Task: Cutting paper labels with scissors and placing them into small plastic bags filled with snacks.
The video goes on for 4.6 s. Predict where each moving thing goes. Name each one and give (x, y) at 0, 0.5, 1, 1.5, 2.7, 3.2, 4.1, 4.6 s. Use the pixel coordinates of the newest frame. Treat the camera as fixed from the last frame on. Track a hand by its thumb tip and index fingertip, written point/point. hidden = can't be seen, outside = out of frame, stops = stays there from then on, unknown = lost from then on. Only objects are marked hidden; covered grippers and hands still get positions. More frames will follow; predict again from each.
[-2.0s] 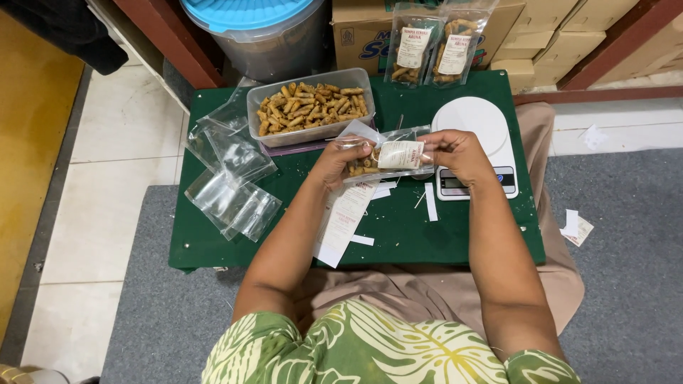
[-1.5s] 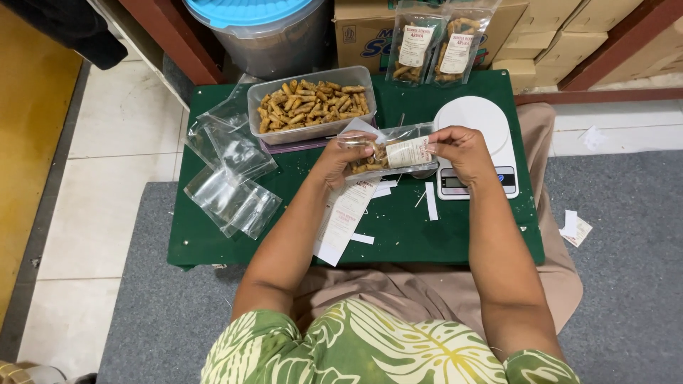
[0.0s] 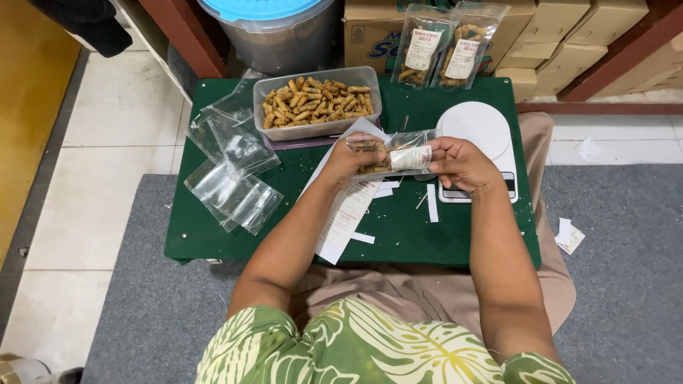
clear labeled snack pouch: (395, 156) (396, 155) (394, 154) (399, 137) (399, 140) (399, 144) (395, 145) (394, 161)
left hand: (387, 160)/(382, 141) (393, 162)/(385, 145) (387, 155)/(378, 138) (385, 153)/(379, 126) (383, 144)/(373, 128) (383, 147)/(374, 130) (377, 153)/(374, 137) (384, 158)/(381, 144)
right hand: (429, 169)/(423, 152) (434, 161)/(428, 149) (436, 164)/(426, 147) (451, 152)/(433, 132) (447, 165)/(419, 136) (444, 170)/(414, 141) (469, 175)/(414, 142) (443, 184)/(407, 161)

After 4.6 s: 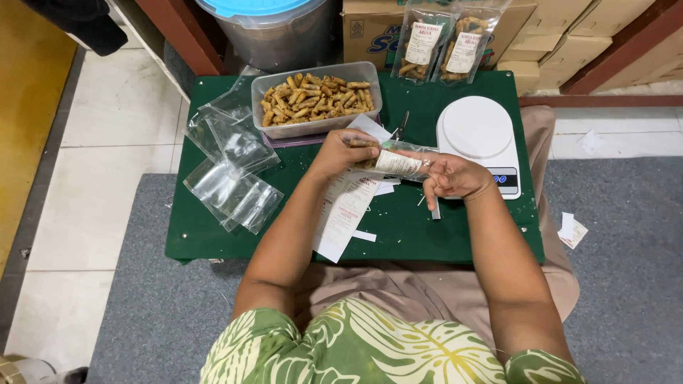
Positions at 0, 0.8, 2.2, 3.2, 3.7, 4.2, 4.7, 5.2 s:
clear labeled snack pouch: (393, 159) (393, 157) (401, 143) (413, 151) (407, 154) (401, 151) (394, 151) (399, 161)
left hand: (382, 156)/(379, 142) (386, 158)/(385, 143) (391, 155)/(387, 133) (404, 170)/(403, 138) (393, 149)/(397, 143) (385, 144)/(395, 134) (406, 168)/(396, 131) (402, 157)/(395, 147)
right hand: (443, 182)/(405, 158) (468, 181)/(408, 155) (431, 138)/(439, 118) (449, 131)/(427, 114) (425, 140)/(423, 132) (421, 143)/(406, 131) (413, 145)/(401, 132) (411, 147)/(408, 137)

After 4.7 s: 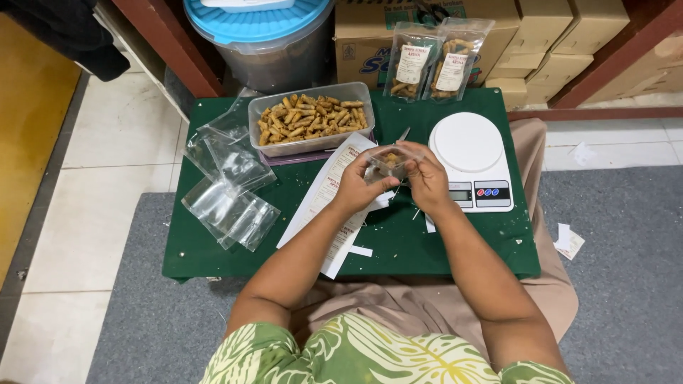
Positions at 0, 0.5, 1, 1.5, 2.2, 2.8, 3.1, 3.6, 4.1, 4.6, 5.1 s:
clear labeled snack pouch: (390, 167) (394, 177) (393, 179) (400, 178) (405, 163) (407, 165) (403, 162) (402, 161) (397, 159) (394, 159) (397, 165)
left hand: (401, 184)/(391, 148) (397, 174)/(390, 164) (393, 160)/(390, 158) (402, 182)/(399, 162) (397, 189)/(397, 173) (395, 190)/(399, 162) (390, 183)/(390, 162) (386, 178)/(387, 162) (382, 176)/(378, 156) (381, 171)/(373, 161) (382, 168)/(375, 161)
right hand: (408, 162)/(396, 149) (406, 164)/(403, 154) (403, 161)/(407, 164) (411, 153)/(415, 153) (399, 166)/(408, 152) (421, 157)/(434, 142) (425, 152)/(437, 132) (430, 152)/(439, 135) (430, 152)/(439, 137) (435, 160)/(430, 146) (433, 170)/(427, 157)

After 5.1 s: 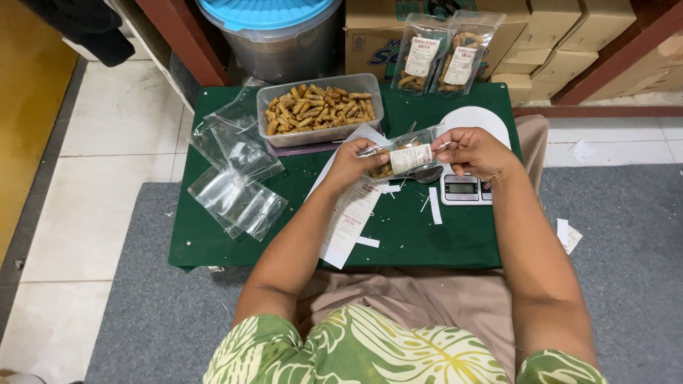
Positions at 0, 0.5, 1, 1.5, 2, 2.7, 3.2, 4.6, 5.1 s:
clear labeled snack pouch: (406, 156) (404, 159) (402, 162) (396, 152) (396, 157) (394, 151) (399, 157) (400, 156) (397, 144)
left hand: (391, 159)/(383, 152) (389, 158)/(388, 154) (392, 159)/(390, 153) (380, 145)/(371, 134) (389, 163)/(380, 139) (387, 156)/(373, 135) (388, 148)/(389, 143) (399, 168)/(384, 145) (393, 152)/(377, 138)
right hand: (441, 162)/(435, 149) (430, 160)/(428, 152) (432, 165)/(426, 154) (445, 164)/(427, 149) (452, 179)/(421, 155) (439, 169)/(426, 147) (427, 163)/(431, 151) (424, 165)/(435, 154) (435, 144)/(445, 134)

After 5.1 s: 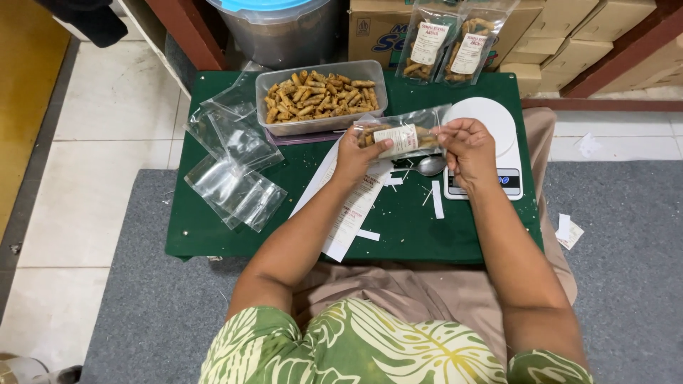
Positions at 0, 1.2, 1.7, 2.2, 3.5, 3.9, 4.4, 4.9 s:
clear labeled snack pouch: (401, 135) (399, 153) (400, 156) (401, 162) (404, 175) (404, 178) (402, 182) (400, 187)
left hand: (396, 144)/(380, 129) (405, 167)/(398, 141) (387, 137)/(391, 133) (387, 136)/(384, 144) (404, 149)/(401, 147) (404, 149)/(401, 148) (400, 148)/(398, 148) (399, 153)/(400, 154)
right hand: (440, 137)/(451, 126) (402, 143)/(402, 128) (418, 132)/(418, 130) (417, 140)/(418, 141) (407, 151)/(411, 153) (405, 154)/(410, 154) (404, 154)/(409, 153) (401, 158)/(404, 156)

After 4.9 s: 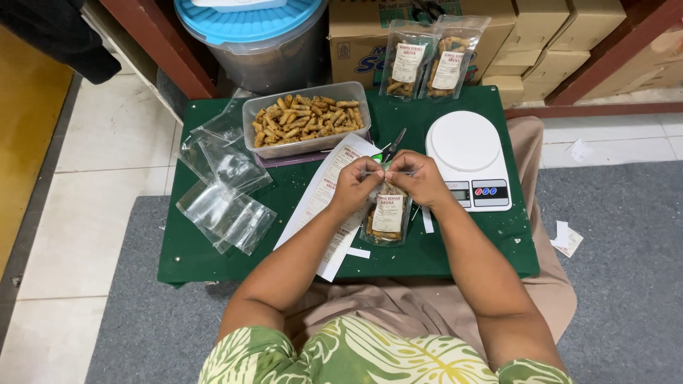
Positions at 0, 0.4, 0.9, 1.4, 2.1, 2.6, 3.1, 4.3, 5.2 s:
clear labeled snack pouch: (386, 206) (385, 198) (383, 200) (381, 198) (382, 196) (384, 192) (363, 172) (364, 178) (362, 140)
left hand: (383, 172)/(383, 173) (377, 167)/(377, 167) (383, 168)/(381, 167) (380, 164)/(377, 166) (373, 164)/(374, 161) (367, 155)/(371, 164) (334, 139)/(339, 148) (347, 142)/(349, 149) (367, 153)/(373, 141)
right hand: (386, 177)/(388, 175) (393, 170)/(395, 168) (392, 172)/(399, 174) (394, 166)/(400, 173) (398, 160)/(403, 172) (393, 157)/(392, 172) (361, 199)/(364, 183) (359, 202)/(360, 178) (388, 158)/(399, 133)

